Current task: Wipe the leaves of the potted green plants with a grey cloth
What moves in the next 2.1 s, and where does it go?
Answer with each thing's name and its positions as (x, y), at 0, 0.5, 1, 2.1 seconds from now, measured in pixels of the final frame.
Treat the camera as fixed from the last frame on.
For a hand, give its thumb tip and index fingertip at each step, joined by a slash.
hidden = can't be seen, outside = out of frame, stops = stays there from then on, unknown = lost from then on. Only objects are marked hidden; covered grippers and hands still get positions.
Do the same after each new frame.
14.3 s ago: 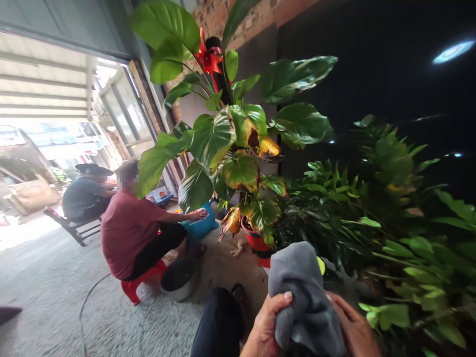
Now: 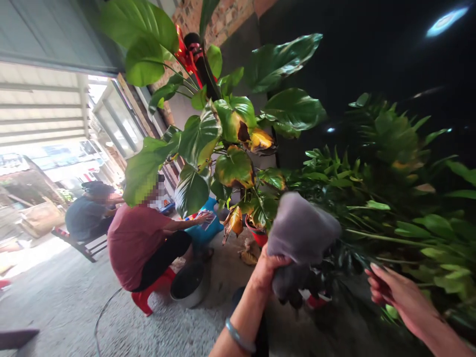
grey cloth: (300, 241) (300, 261) (335, 302) (306, 324)
left hand: (295, 262)/(293, 245) (279, 273)/(284, 267) (306, 302)/(317, 283) (299, 322)/(300, 310)
right hand: (363, 267)/(365, 273) (362, 267)/(365, 273) (366, 270)/(371, 276) (289, 259)/(289, 250)

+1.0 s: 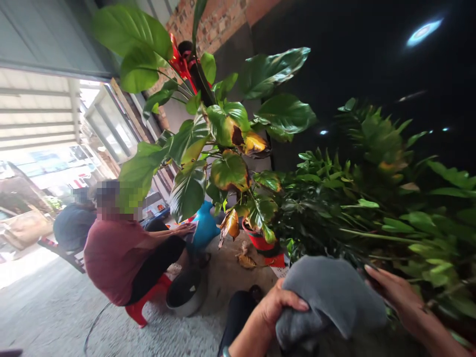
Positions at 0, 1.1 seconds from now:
grey cloth: (329, 300) (304, 326)
left hand: (301, 303)/(312, 284) (297, 324)/(298, 312)
right hand: (358, 268)/(364, 274) (285, 261)/(285, 251)

